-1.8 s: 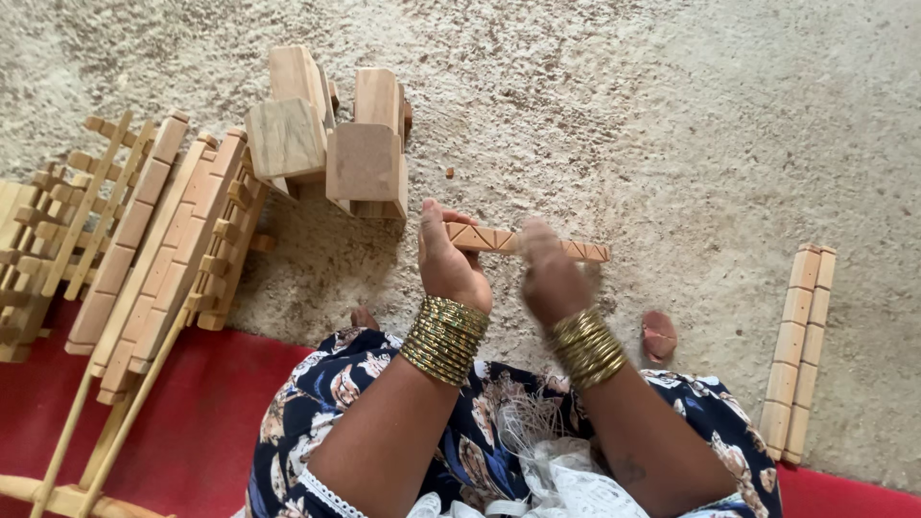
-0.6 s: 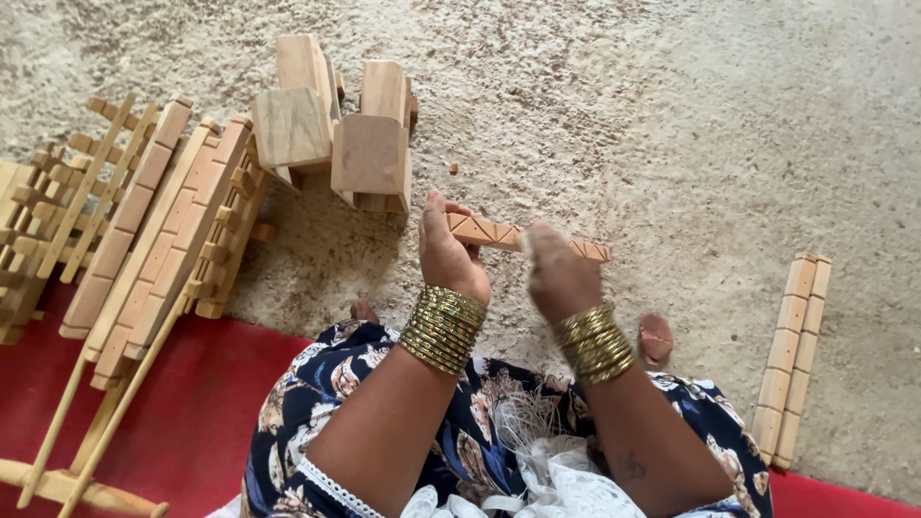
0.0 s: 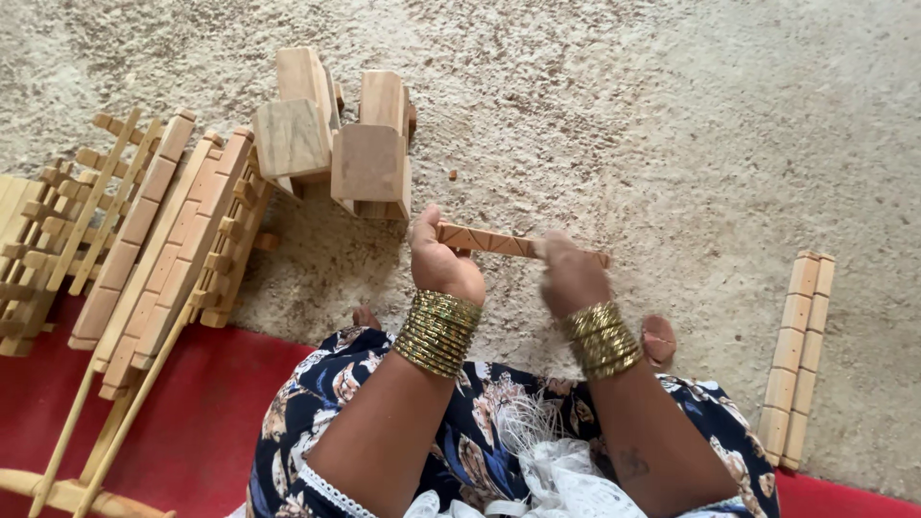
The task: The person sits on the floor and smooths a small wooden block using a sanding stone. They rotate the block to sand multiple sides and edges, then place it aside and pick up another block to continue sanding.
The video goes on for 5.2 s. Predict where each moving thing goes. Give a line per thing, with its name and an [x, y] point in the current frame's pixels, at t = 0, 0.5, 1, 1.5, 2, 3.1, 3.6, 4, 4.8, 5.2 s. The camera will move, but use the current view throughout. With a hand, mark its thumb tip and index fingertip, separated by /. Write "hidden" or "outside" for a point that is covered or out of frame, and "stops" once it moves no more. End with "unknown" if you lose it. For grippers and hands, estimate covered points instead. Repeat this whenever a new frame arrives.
small piece of sandpaper: [543, 249] [552, 247] [561, 245] [547, 245] [530, 244] [561, 228] [563, 232] [562, 233] [578, 230] [569, 237]
left hand: [427, 212]/[430, 211] [454, 246]/[450, 228] [434, 212]/[447, 216] [405, 214]/[415, 217] [431, 220]/[437, 221] [449, 219]/[455, 220] [451, 218]/[458, 217] [449, 217]/[450, 217] [435, 206]/[437, 211] [408, 200]/[428, 208]
right hand: [557, 260]/[542, 253] [575, 270]/[566, 262] [565, 264]/[549, 216] [521, 243]/[503, 230] [538, 246]/[524, 233] [550, 242]/[548, 235] [549, 242]/[548, 239] [551, 249]/[551, 244] [569, 243]/[568, 240] [561, 254]/[564, 254]

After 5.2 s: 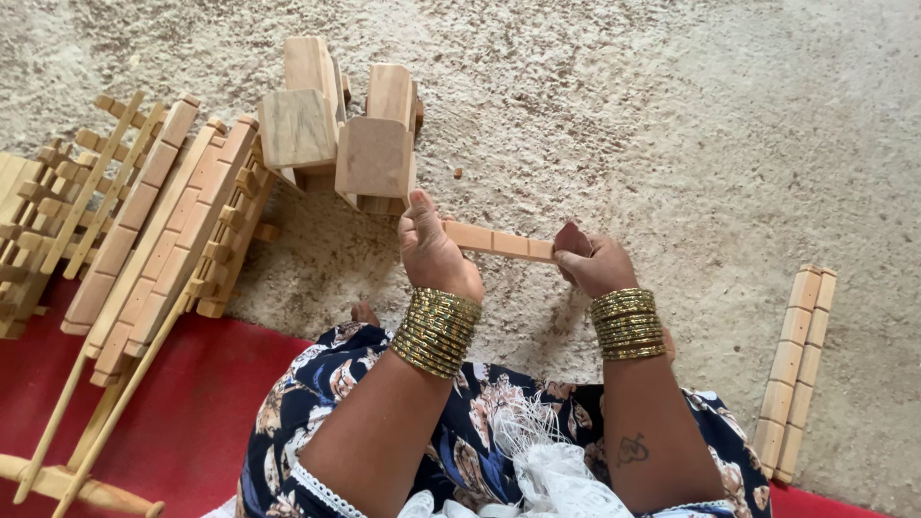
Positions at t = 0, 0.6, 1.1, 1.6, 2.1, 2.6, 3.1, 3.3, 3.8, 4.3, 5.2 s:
small piece of sandpaper: [571, 240] [578, 240] [581, 236] [578, 239] [564, 235] [541, 239] [545, 235] [547, 235] [549, 234] [532, 260] [547, 246]
left hand: [412, 196]/[431, 205] [416, 192]/[436, 203] [426, 193]/[440, 208] [448, 201]/[448, 205] [445, 198]/[447, 218] [423, 204]/[426, 226] [437, 211]/[441, 227] [444, 209]/[445, 230] [439, 212]/[444, 231] [414, 198]/[424, 220] [436, 216]/[440, 223]
right hand: [562, 257]/[566, 257] [567, 252]/[570, 251] [572, 249]/[573, 248] [576, 253]/[574, 253] [557, 253]/[554, 251] [534, 244]/[537, 249] [542, 238]/[535, 239] [546, 238]/[542, 232] [550, 231]/[548, 233] [531, 250]/[530, 259] [536, 234]/[534, 239]

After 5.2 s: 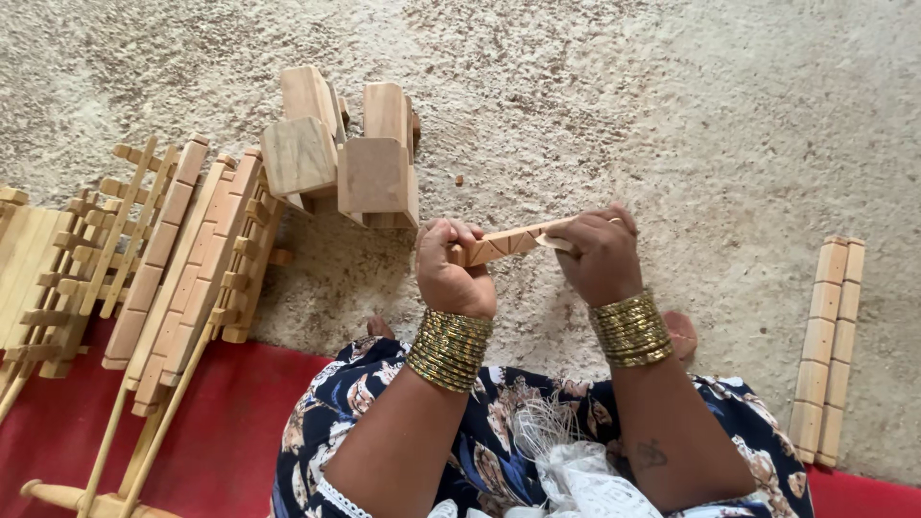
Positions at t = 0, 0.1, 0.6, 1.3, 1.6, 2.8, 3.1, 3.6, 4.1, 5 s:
left hand: [441, 225]/[445, 231] [448, 225]/[452, 229] [457, 226]/[463, 228] [457, 224]/[465, 230] [459, 225]/[465, 228] [458, 221]/[464, 230] [457, 221]/[463, 228] [458, 220]/[464, 228] [460, 221]/[466, 228] [477, 217]/[484, 218]
right hand: [543, 232]/[542, 238] [543, 234]/[542, 241] [539, 239]/[539, 245] [535, 235]/[537, 242] [541, 242]/[540, 234] [548, 235]/[547, 231] [545, 238]/[543, 234] [539, 237]/[537, 234] [523, 245]/[530, 249] [533, 249]/[540, 249]

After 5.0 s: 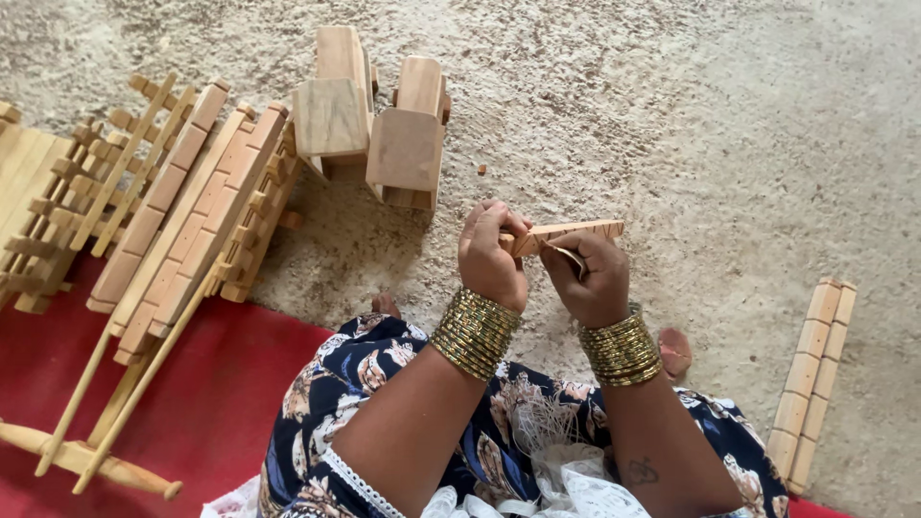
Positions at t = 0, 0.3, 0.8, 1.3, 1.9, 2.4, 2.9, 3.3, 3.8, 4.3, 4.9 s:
long grooved wooden block: [555, 236] [563, 236] [573, 240] [558, 239] [526, 238] [532, 241] [537, 246] [527, 242] [542, 244] [542, 234] [534, 242]
small piece of sandpaper: [566, 256] [569, 255] [576, 257] [579, 248] hidden hidden hidden [538, 232] hidden hidden hidden
left hand: [497, 208]/[504, 210] [512, 211]/[519, 217] [525, 211]/[536, 214] [512, 215]/[522, 221] [435, 209]/[437, 221] [413, 202]/[418, 227] [456, 206]/[465, 210] [429, 201]/[437, 211] [455, 195]/[467, 212] [416, 188]/[430, 201] [475, 198]/[483, 219]
right hand: [546, 249]/[553, 249] [552, 246]/[559, 241] [560, 244]/[562, 240] [578, 229]/[570, 239] [566, 245]/[553, 217] [503, 251]/[481, 228] [591, 246]/[596, 221] [476, 255]/[483, 225] [581, 242]/[584, 212] [640, 249]/[648, 218] [562, 242]/[542, 221]

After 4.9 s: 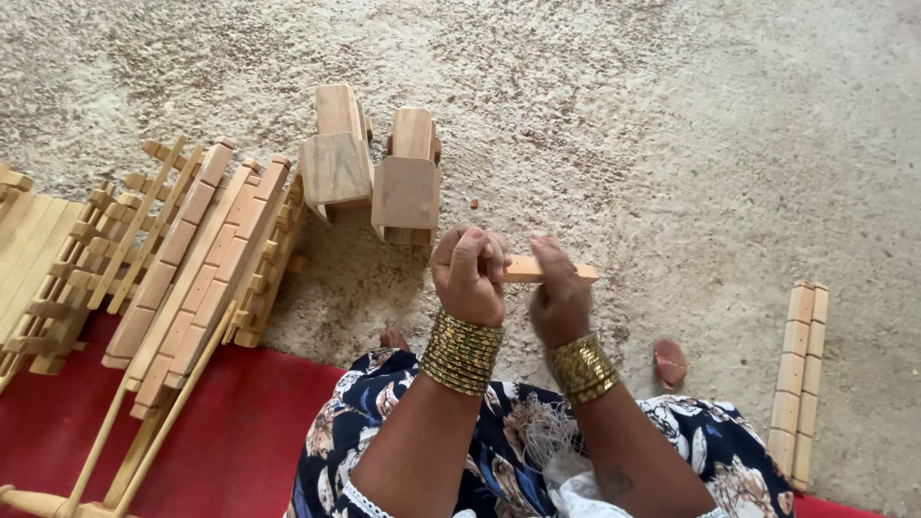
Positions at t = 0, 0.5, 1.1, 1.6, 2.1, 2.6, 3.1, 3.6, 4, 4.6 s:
long grooved wooden block: [531, 269] [547, 275] [557, 279] [543, 276] [544, 276] [534, 275] stops
small piece of sandpaper: hidden [608, 289] [519, 272] [517, 264] [555, 268] [549, 265] [521, 261] [504, 263] [527, 260] [519, 257]
left hand: [472, 232]/[482, 251] [510, 243]/[512, 240] [500, 266]/[498, 279] [476, 249]/[485, 252] [476, 248]/[484, 254] [461, 241]/[471, 253] [453, 242]/[463, 249] [456, 243]/[466, 251] [463, 245]/[474, 250] [466, 249]/[475, 250]
right hand: [554, 266]/[534, 248] [629, 310]/[614, 275] [543, 286]/[531, 275] [542, 282]/[527, 267] [564, 282]/[551, 261] [557, 280]/[548, 253] [543, 288]/[524, 267] [529, 290]/[508, 270] [548, 283]/[531, 263] [545, 279]/[527, 263]

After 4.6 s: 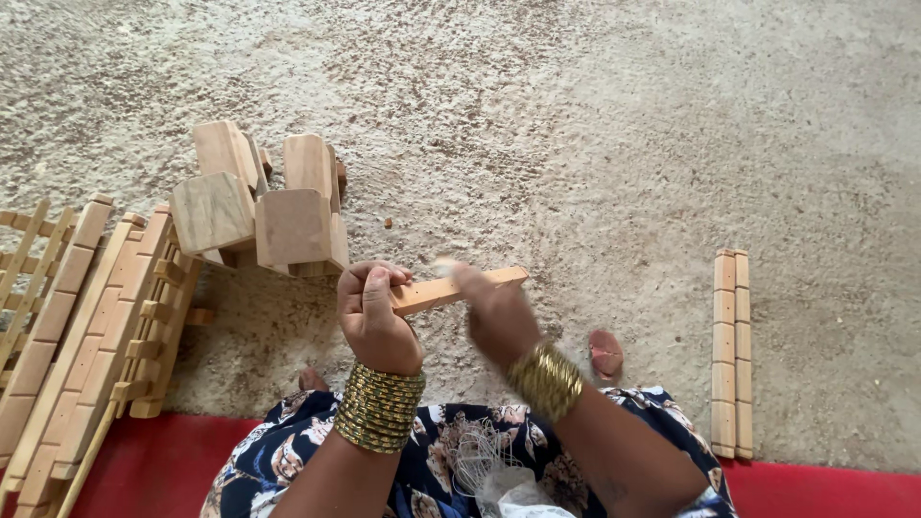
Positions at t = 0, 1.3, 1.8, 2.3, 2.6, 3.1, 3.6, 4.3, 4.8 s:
long grooved wooden block: [452, 289] [455, 289] [450, 287] [451, 276] [454, 281] [455, 289] [467, 289] [464, 290] [475, 294]
small piece of sandpaper: [448, 269] [411, 298] [468, 270] [450, 266] [437, 262] [476, 310] [486, 293] [498, 273] [487, 272]
left hand: [375, 273]/[385, 273] [371, 277]/[382, 274] [371, 267]/[380, 263] [360, 249]/[384, 256] [388, 263]/[398, 259] [412, 282]/[409, 261] [400, 287]/[410, 277] [415, 294]/[408, 268] [424, 299]/[419, 266]
right hand: [476, 286]/[457, 273] [452, 319]/[426, 304] [486, 279]/[470, 272] [517, 287]/[506, 282] [462, 297]/[446, 283] [471, 295]/[457, 260] [459, 332]/[449, 330] [505, 250]/[499, 257] [494, 256]/[486, 262]

